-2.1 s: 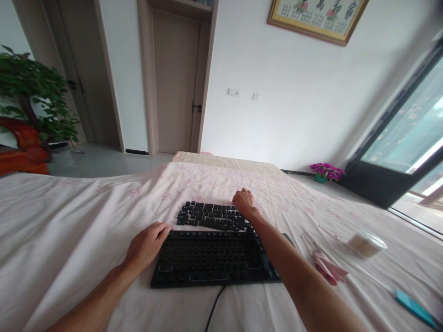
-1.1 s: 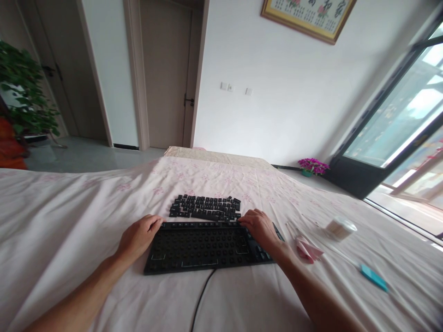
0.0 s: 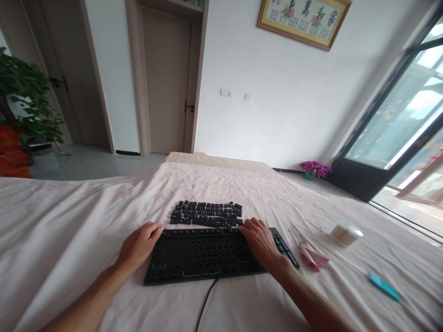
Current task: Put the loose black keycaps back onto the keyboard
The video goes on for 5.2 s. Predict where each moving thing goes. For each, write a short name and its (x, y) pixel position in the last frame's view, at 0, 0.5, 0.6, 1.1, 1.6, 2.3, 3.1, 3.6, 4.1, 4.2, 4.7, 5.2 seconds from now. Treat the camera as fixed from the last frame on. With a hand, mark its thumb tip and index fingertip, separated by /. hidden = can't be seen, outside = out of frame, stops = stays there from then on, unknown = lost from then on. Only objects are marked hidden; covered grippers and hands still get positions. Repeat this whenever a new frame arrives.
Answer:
right hand: (244, 233)/(241, 236) (243, 231)/(240, 234) (243, 230)/(240, 232) (244, 229)/(240, 229) (245, 230)/(241, 229) (243, 230)/(240, 229) (254, 215)/(252, 216) (263, 219)/(260, 216) unknown

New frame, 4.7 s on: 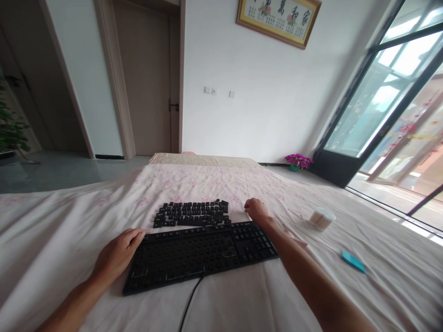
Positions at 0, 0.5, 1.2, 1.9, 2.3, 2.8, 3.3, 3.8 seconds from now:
right hand: (248, 211)/(245, 210) (246, 213)/(243, 212) (226, 200)/(225, 198) (219, 194)/(219, 194) (247, 215)/(245, 219) (272, 215)/(269, 212) (290, 229)/(290, 230) (286, 217)/(285, 218)

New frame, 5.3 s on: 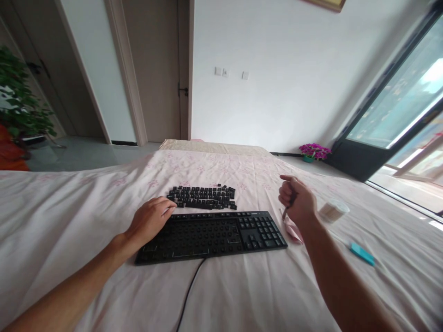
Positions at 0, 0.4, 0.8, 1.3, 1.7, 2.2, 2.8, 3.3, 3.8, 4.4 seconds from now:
metal wire keycap puller: (287, 208) (238, 205) (226, 205) (223, 205) (223, 205) (226, 203) (225, 206) (223, 207) (222, 210) hidden
left hand: (174, 208)/(177, 208) (219, 215)/(219, 210) (221, 220)/(222, 212) (223, 214)/(223, 213) (222, 211)/(221, 210) (224, 217)/(224, 209) (221, 215)/(223, 211) (219, 214)/(224, 210) (223, 217)/(224, 216) (222, 217)/(223, 213)
right hand: (291, 179)/(284, 178) (246, 179)/(239, 182) (230, 194)/(226, 195) (228, 193)/(220, 191) (235, 196)/(226, 190) (240, 186)/(229, 192) (234, 190)/(226, 198) (228, 193)/(221, 203) (233, 196)/(226, 208) (229, 196)/(222, 205)

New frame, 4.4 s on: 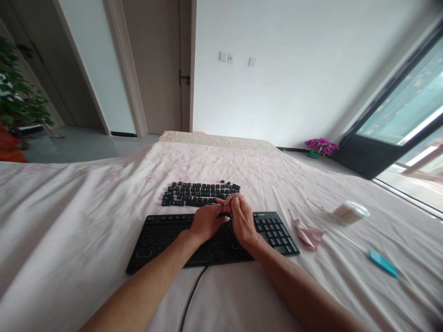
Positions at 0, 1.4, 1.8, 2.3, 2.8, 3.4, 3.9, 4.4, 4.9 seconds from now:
metal wire keycap puller: hidden hidden hidden (228, 214) (229, 214) (219, 231) (221, 242) stops
left hand: (226, 218)/(227, 214) (227, 218)/(230, 217) (228, 216)/(228, 220) (228, 216)/(233, 216) (229, 217)/(233, 214) (213, 211)/(221, 209) (220, 213)/(221, 196) (219, 210)/(214, 191) (206, 206)/(209, 196)
right hand: (237, 198)/(228, 207) (236, 196)/(231, 211) (240, 197)/(234, 211) (246, 193)/(238, 206) (252, 188)/(244, 200) (222, 239)/(219, 234) (221, 213)/(214, 210) (219, 213)/(209, 209) (222, 212)/(216, 210)

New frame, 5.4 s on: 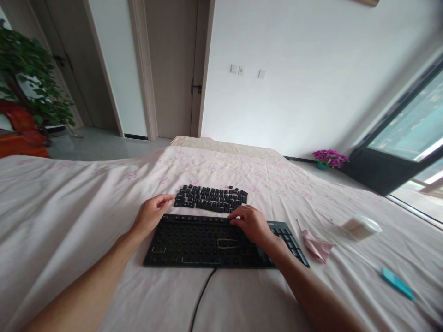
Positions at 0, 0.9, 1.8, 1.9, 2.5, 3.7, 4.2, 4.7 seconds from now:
right hand: (233, 220)/(229, 219) (234, 220)/(227, 221) (233, 219)/(227, 222) (233, 220)/(227, 222) (235, 220)/(228, 222) (237, 228)/(228, 223) (236, 226)/(228, 226) (242, 233)/(228, 229)

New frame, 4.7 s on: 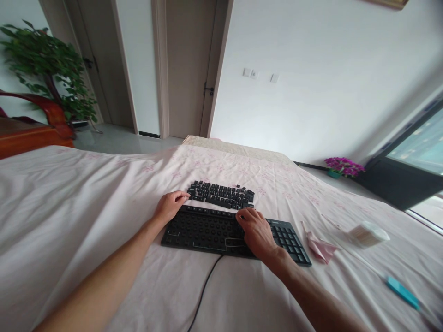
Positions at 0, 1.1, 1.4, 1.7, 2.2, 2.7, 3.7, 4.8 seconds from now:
metal wire keycap puller: (237, 243) (237, 243) (237, 243) (237, 243) (237, 243) (237, 243) (237, 239) (252, 211)
right hand: (248, 226)/(236, 222) (241, 215)/(237, 216) (241, 214)/(237, 215) (239, 214)/(236, 216) (242, 222)/(237, 218) (250, 223)/(236, 219) (254, 242)/(245, 245) (262, 206)/(257, 208)

